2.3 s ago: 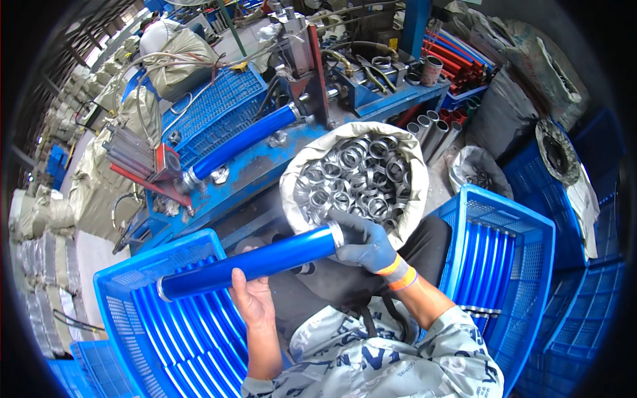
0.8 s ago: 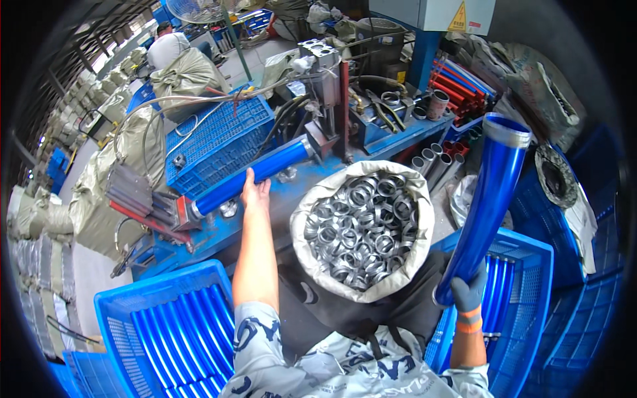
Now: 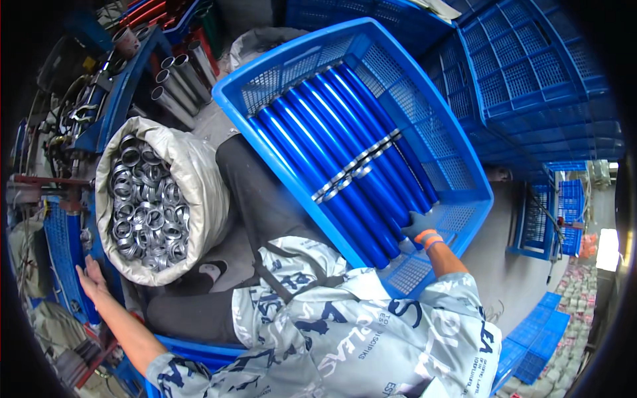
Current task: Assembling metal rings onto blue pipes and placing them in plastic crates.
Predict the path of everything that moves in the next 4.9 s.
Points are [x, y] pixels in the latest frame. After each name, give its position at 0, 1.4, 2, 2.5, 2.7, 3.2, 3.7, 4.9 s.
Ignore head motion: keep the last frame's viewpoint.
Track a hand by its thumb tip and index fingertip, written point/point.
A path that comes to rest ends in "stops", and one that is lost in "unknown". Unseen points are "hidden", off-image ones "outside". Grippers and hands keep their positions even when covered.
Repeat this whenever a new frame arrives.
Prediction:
blue metal pipe: [78, 269] [71, 289] [71, 289] [71, 289] [71, 289] [71, 289] [71, 289] [75, 273]
blue metal pipe: hidden [282, 367] [170, 394] [151, 366] [155, 363] [142, 377] [148, 369] [153, 381]
silver metal ring: hidden hidden [54, 237] [54, 237] [54, 237] [54, 237] [54, 237] [66, 208]
silver metal ring: hidden hidden [142, 266] [134, 291] [134, 300] [95, 358] outside outside
silver metal ring: hidden hidden hidden hidden hidden hidden [132, 244] [123, 314]
left hand: [72, 272]/[82, 266] [300, 351]/[293, 360] [183, 386]/[162, 388] [167, 369]/[140, 358] [171, 369]/[145, 356] [163, 374]/[141, 370] [157, 393]/[148, 373] [167, 397]/[158, 382]
right hand: [398, 226]/[403, 211] [170, 233]/[159, 231] [150, 242]/[151, 248] [161, 296]/[126, 263] [154, 299]/[121, 264] [138, 260]/[127, 254] [143, 249]/[136, 246] [67, 253]/[52, 255]

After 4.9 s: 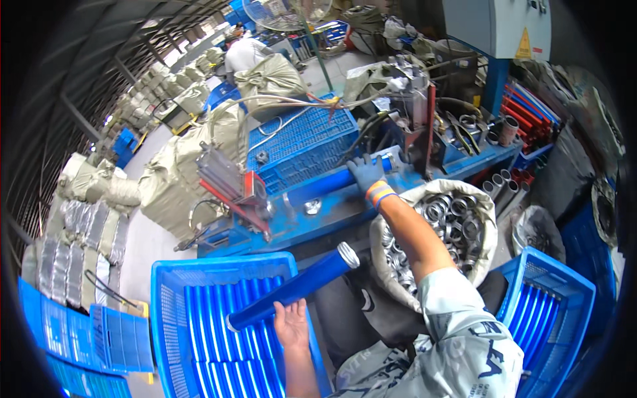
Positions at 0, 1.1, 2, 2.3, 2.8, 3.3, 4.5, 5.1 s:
blue metal pipe: [333, 182] [504, 387] hidden hidden hidden hidden hidden hidden
blue metal pipe: [292, 291] [316, 184] [326, 183] stops
blue metal pipe: hidden hidden hidden hidden [234, 333] [235, 325] [355, 299] [306, 304]
silver metal ring: [232, 322] hidden [275, 207] stops
silver metal ring: [348, 256] hidden hidden hidden hidden hidden [391, 179] [391, 179]
silver metal ring: hidden hidden hidden hidden hidden hidden [425, 277] [206, 289]
left hand: [274, 303]/[283, 292] [316, 183]/[322, 190] [267, 378]/[261, 382] outside [252, 352]/[236, 352] [262, 334]/[246, 337] [335, 317]/[344, 290] [311, 311]/[300, 289]
right hand: [355, 173]/[346, 156] outside [541, 292]/[543, 284] [443, 247]/[440, 231] [424, 253]/[426, 234] [440, 266]/[438, 244] [426, 294]/[426, 263] [424, 254]/[424, 251]

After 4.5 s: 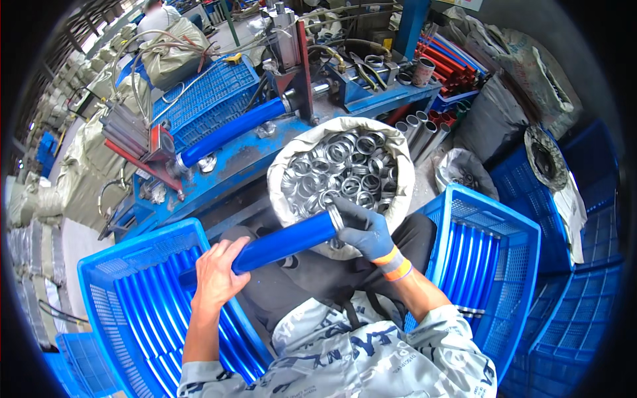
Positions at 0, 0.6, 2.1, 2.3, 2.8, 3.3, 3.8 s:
blue metal pipe: [232, 129] [232, 129] [214, 126] [286, 55] [510, 242] [480, 338] [458, 346]
blue metal pipe: [261, 252] [196, 266] [178, 236] [197, 195] [230, 130] [232, 125] [236, 128]
silver metal ring: [181, 161] [181, 161] [162, 147] [260, 2] [535, 211] [499, 309] hidden
silver metal ring: [287, 103] [287, 103] hidden [301, 109] hidden hidden hidden
silver metal ring: [335, 219] [102, 264] [133, 278] [135, 233] [176, 164] [175, 159] hidden
silver metal ring: hidden hidden [222, 194] [270, 163] [287, 104] [286, 101] hidden
left hand: [244, 274]/[246, 242] [208, 269]/[198, 247] [173, 260]/[185, 245] [196, 215]/[204, 205] [222, 129]/[232, 137] [219, 125]/[228, 136] [214, 135]/[223, 141]
right hand: [339, 238]/[336, 203] [340, 197]/[340, 194] [260, 121]/[246, 99] [300, 111]/[301, 71] [489, 269]/[504, 252] [464, 363]/[482, 355] [445, 368]/[461, 361]

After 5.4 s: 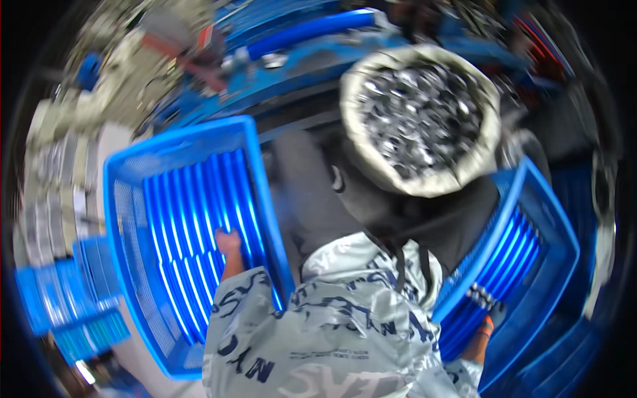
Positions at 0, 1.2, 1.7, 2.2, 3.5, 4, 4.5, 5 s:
blue metal pipe: [221, 204] [122, 156] [273, 171] [309, 139] [250, 118] [321, 121] [273, 133] [201, 174]
silver metal ring: hidden hidden hidden [405, 127] [113, 128] [177, 161] [180, 167] [169, 210]
silver metal ring: hidden hidden hidden hidden [402, 116] [403, 137] [404, 122] [322, 99]
left hand: [230, 221]/[217, 220] [189, 145]/[167, 145] [297, 178]/[290, 142] [282, 180]/[283, 147] [237, 151]/[242, 129] [274, 147]/[286, 135] [285, 143]/[292, 138] [234, 158]/[240, 153]
right hand: [494, 306]/[497, 303] [430, 134]/[428, 128] [449, 133]/[439, 119] [423, 130]/[404, 108] [402, 111]/[397, 98] [407, 126]/[397, 110] [406, 132]/[406, 109] [359, 38]/[355, 21]

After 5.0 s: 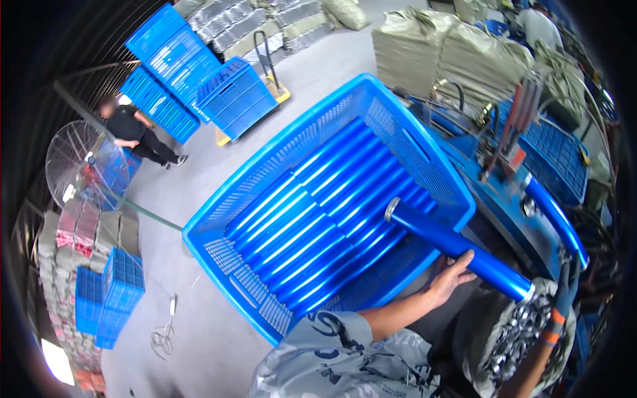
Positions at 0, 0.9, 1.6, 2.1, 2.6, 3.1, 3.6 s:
blue metal pipe: [557, 219] [589, 313] outside outside outside outside hidden
blue metal pipe: [458, 249] [480, 234] [558, 217] [553, 210] [555, 204] stops
silver metal ring: [527, 181] hidden hidden hidden hidden outside hidden
silver metal ring: [392, 209] [428, 199] [519, 175] [515, 167] hidden hidden hidden
silver metal ring: [529, 294] [564, 281] [602, 283] [595, 272] hidden hidden hidden
left hand: [467, 254]/[467, 249] [468, 226]/[476, 231] [560, 206]/[555, 211] [557, 203]/[545, 213] [530, 206]/[530, 208] [510, 245]/[508, 234] [418, 232]/[415, 223]
right hand: [568, 265]/[577, 251] [547, 343]/[564, 343] outside outside outside outside outside

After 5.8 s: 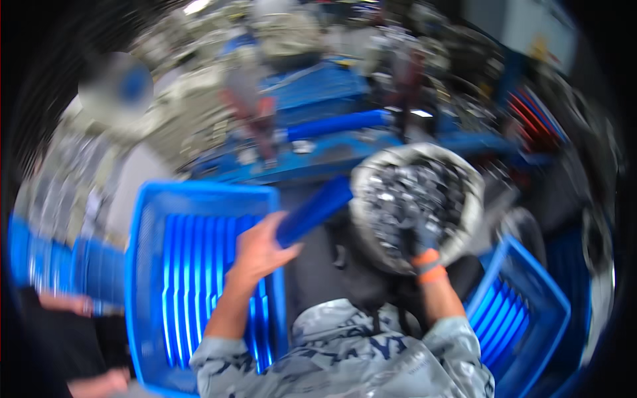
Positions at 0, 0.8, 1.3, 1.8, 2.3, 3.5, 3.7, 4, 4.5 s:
blue metal pipe: [333, 124] [333, 124] [333, 124] [333, 124] [333, 124] [333, 124] [333, 124] [333, 124] [361, 128]
blue metal pipe: [294, 225] [323, 233] [329, 191] [298, 207] [328, 223] [308, 229] [322, 221] [330, 209] [312, 189]
silver metal ring: [282, 134] [282, 134] [282, 134] [282, 134] [282, 134] [282, 134] [282, 134] [282, 134] [307, 123]
silver metal ring: [386, 117] [386, 117] [386, 117] [386, 117] [386, 117] [386, 117] [386, 117] [386, 117] [395, 106]
silver metal ring: hidden [400, 215] [351, 117] [219, 201] [249, 225] [235, 235] [239, 229] [252, 208] [252, 207]
silver metal ring: hidden hidden hidden [406, 207] hidden hidden [419, 212] [407, 206] [364, 169]
left hand: [308, 244]/[302, 211] [333, 243]/[340, 218] [346, 211]/[328, 177] [267, 202]/[285, 194] [308, 219]/[324, 215] [317, 227]/[319, 220] [321, 220]/[328, 216] [314, 208]/[321, 201] [276, 195]/[293, 190]
right hand: [426, 221]/[412, 208] [397, 225]/[396, 203] [420, 192]/[425, 185] [425, 215]/[414, 200] [438, 232]/[439, 210] [404, 208]/[403, 192] [415, 216]/[411, 204] [394, 210]/[411, 182] [377, 134]/[388, 114]

